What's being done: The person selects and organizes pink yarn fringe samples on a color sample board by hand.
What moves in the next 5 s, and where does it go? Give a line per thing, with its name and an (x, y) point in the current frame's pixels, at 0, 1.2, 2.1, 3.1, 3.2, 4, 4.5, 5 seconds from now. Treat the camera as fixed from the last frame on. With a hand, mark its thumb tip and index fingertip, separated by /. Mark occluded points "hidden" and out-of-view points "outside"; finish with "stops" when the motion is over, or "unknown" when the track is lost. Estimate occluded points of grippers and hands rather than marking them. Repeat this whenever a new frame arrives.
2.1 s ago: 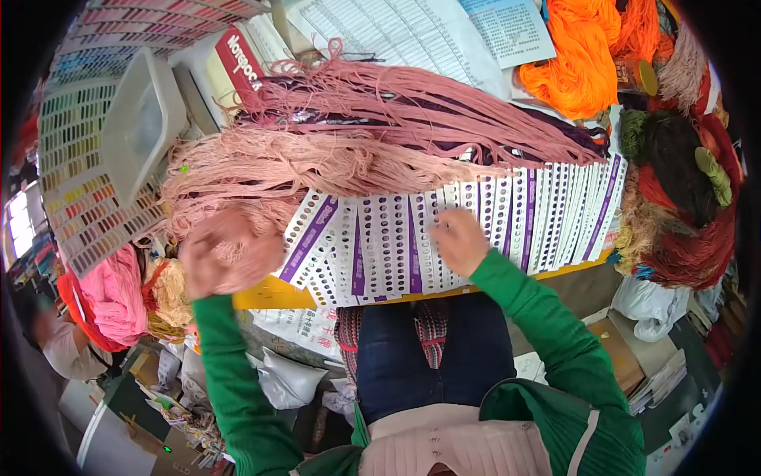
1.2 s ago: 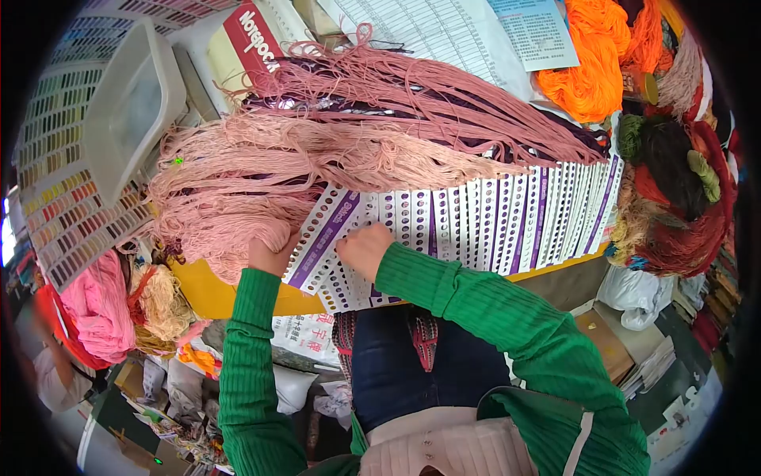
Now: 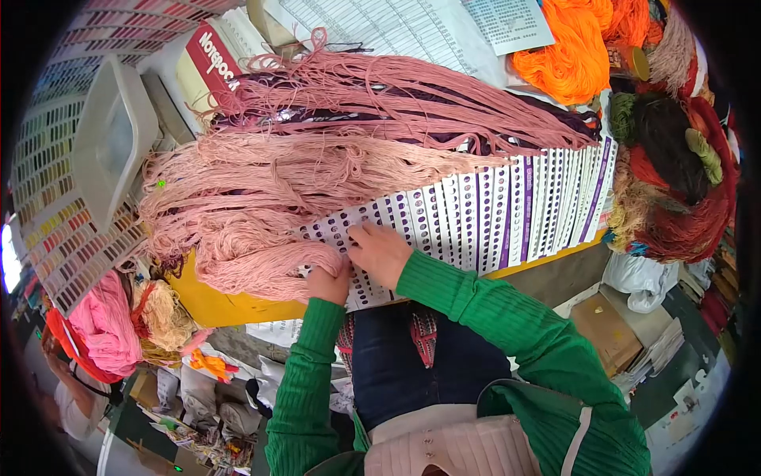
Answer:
light pink yarn bundle: (268, 259) (235, 222) outside outside outside (449, 453) (327, 246) (440, 183)
small bunch of pink yarn strands: hidden hidden hidden hidden hidden (598, 452) (711, 240) (583, 170)
left hand: (346, 261)/(341, 261) (181, 182)/(198, 168) outside/(593, 439) outside outside (447, 453)/(444, 452) (255, 264)/(274, 245) (519, 172)/(511, 175)
right hand: (364, 261)/(363, 258) (416, 223)/(418, 211) (566, 468)/(550, 467) outside outside (653, 452)/(648, 457) (699, 217)/(698, 210) (542, 176)/(550, 170)

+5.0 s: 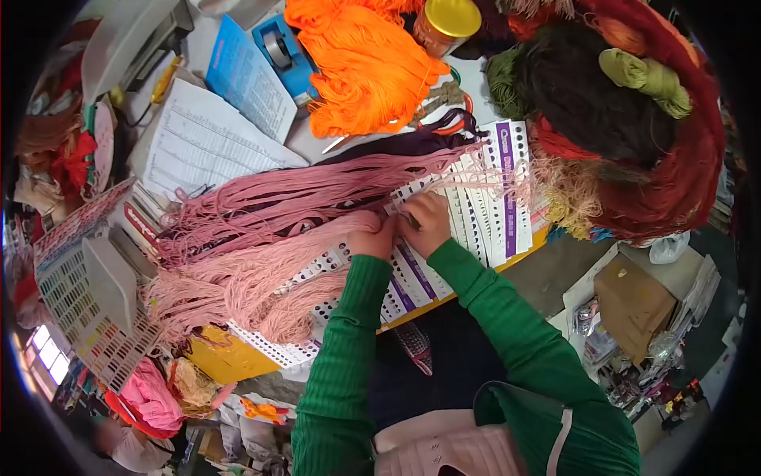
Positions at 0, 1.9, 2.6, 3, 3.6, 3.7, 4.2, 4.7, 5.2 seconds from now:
light pink yarn bundle: (303, 264) (251, 429) outside outside outside outside outside (262, 359) (229, 334)
small bunch of pink yarn strands: hidden hidden hidden hidden hidden hidden hidden (376, 438) (597, 215)
left hand: (390, 217)/(386, 221) (256, 453)/(264, 418) outside outside outside outside outside (196, 371)/(201, 379) (268, 308)/(278, 311)
right hand: (404, 218)/(406, 211) (385, 280)/(383, 248) outside outside outside outside outside outside (494, 200)/(490, 198)

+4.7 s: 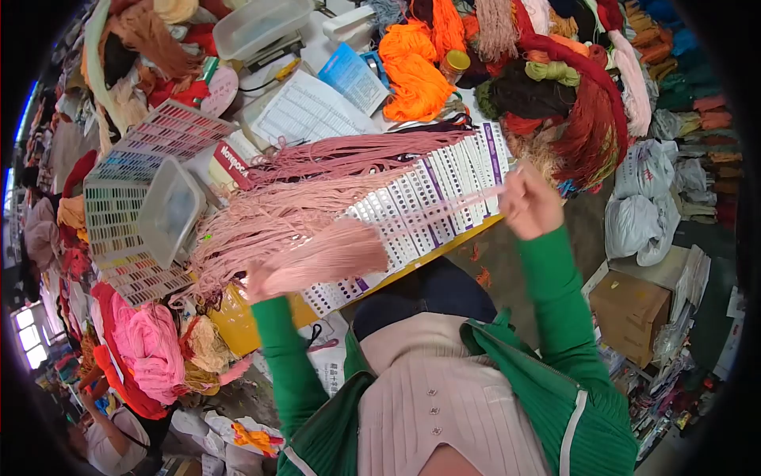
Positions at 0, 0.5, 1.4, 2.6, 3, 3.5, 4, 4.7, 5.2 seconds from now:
light pink yarn bundle: (327, 256) (308, 226) (365, 191) (318, 193) (344, 238) (306, 281) (293, 283) (291, 277) (298, 274)
small bunch of pink yarn strands: (446, 207) (539, 141) (474, 157) hidden hidden hidden hidden hidden hidden
left hand: (255, 268)/(261, 272) (342, 213)/(350, 216) (423, 176)/(422, 175) (302, 202)/(291, 185) (344, 232)/(358, 210) (326, 278)/(343, 254) (316, 277)/(335, 251) (300, 270)/(330, 248) (312, 268)/(335, 240)
right hand: (527, 173)/(527, 183) (483, 142)/(481, 141) (435, 179)/(432, 161) (425, 181)/(425, 159) (393, 223)/(392, 225) (357, 276)/(351, 279) (339, 280)/(333, 282) (341, 261)/(328, 265) (330, 269)/(318, 263)

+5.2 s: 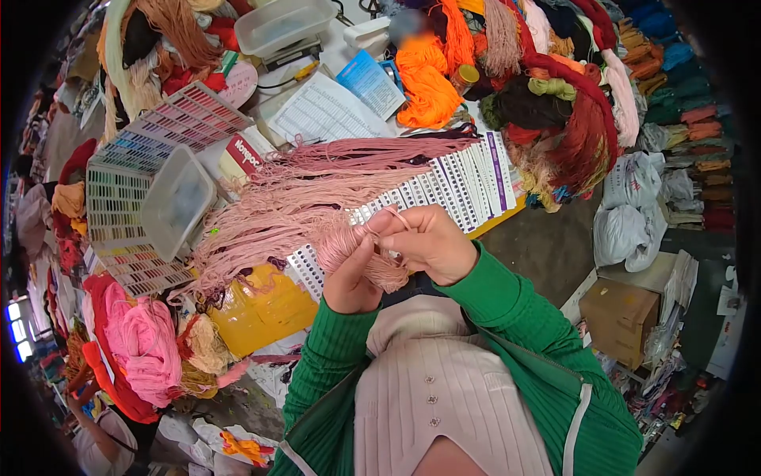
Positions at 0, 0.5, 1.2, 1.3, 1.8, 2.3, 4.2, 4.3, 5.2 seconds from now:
light pink yarn bundle: (348, 248) (348, 243) (375, 232) (378, 230) (368, 232) (358, 201) (347, 214) (401, 191) (372, 252)
small bunch of pink yarn strands: (395, 219) (394, 218) (409, 211) (412, 209) (486, 176) (527, 140) hidden hidden hidden
left hand: (365, 241)/(386, 217) (367, 237)/(386, 213) (383, 224)/(402, 204) (387, 221)/(407, 202) (293, 235)/(305, 221) (403, 188)/(409, 190) (323, 216)/(342, 212) (406, 192)/(410, 197) (390, 248)/(409, 238)
right hand: (386, 240)/(373, 235) (395, 236)/(388, 235) (413, 226)/(412, 227) (420, 222)/(419, 220) (546, 145)/(547, 156) (473, 156)/(472, 154) (441, 177)/(440, 159) (443, 178)/(442, 164) (419, 246)/(410, 251)

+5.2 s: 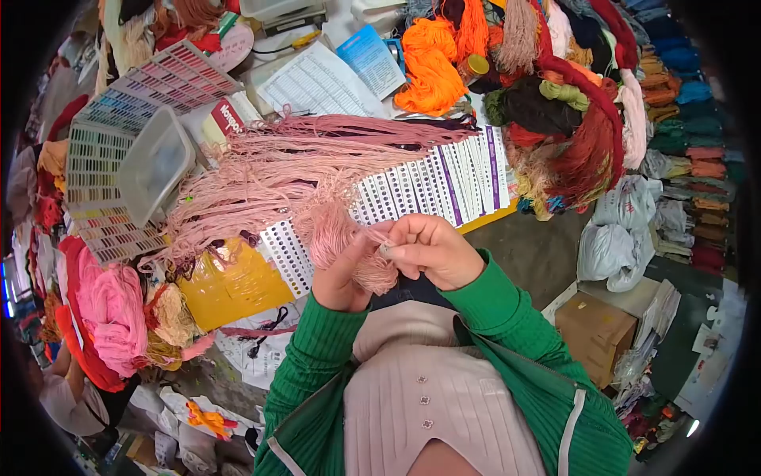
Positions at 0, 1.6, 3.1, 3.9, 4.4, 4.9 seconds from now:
light pink yarn bundle: (341, 244) (346, 178) (368, 179) (365, 197) (331, 257) (329, 270)
small bunch of pink yarn strands: (378, 237) (532, 160) (381, 158) hidden hidden hidden
left hand: (363, 242)/(385, 233) (402, 177)/(404, 179) (340, 145)/(345, 146) (380, 197)/(396, 179) (334, 261)/(383, 230) (317, 266)/(380, 242)
right hand: (396, 245)/(385, 248) (476, 149)/(475, 147) (439, 163)/(442, 149) (416, 200)/(410, 203) (371, 263)/(365, 265) (360, 292)/(352, 289)

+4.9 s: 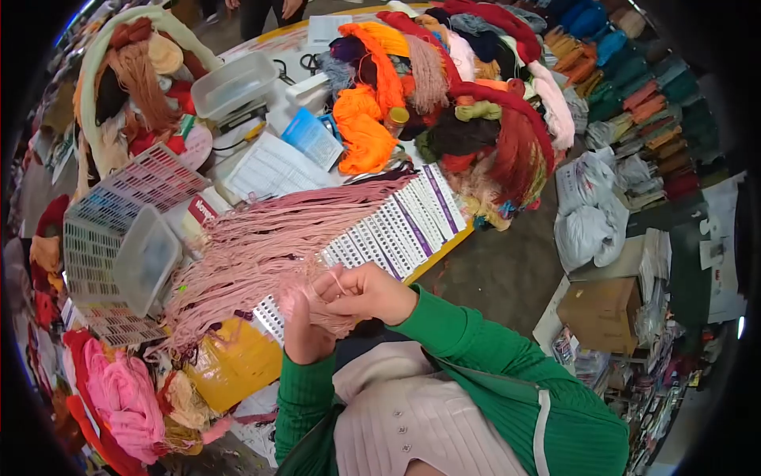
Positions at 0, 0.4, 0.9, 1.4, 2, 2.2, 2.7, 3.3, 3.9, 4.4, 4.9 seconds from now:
light pink yarn bundle: (307, 295) (297, 298) (289, 293) (279, 287) (279, 284) (291, 280) (346, 234) (302, 281) (353, 220) (354, 215) (370, 216)
small bunch of pink yarn strands: hidden hidden hidden hidden (310, 271) (322, 265) (372, 214) (512, 136) (427, 185) stops
left hand: (296, 290)/(341, 269) (300, 297)/(321, 273) (305, 286)/(311, 271) (282, 277)/(318, 258) (288, 283)/(314, 259) (308, 275)/(324, 253) (341, 227)/(357, 214) (301, 278)/(298, 273) (395, 206)/(394, 209) (387, 201)/(386, 202) (365, 196)/(361, 199)
right hand: (334, 306)/(329, 308) (337, 293)/(333, 299) (321, 293)/(321, 298) (310, 290)/(311, 293) (316, 283)/(312, 288) (326, 275)/(322, 281) (393, 216)/(391, 219) (502, 138)/(498, 135) (406, 202)/(405, 192) (404, 203)/(401, 193) (398, 207)/(395, 192)

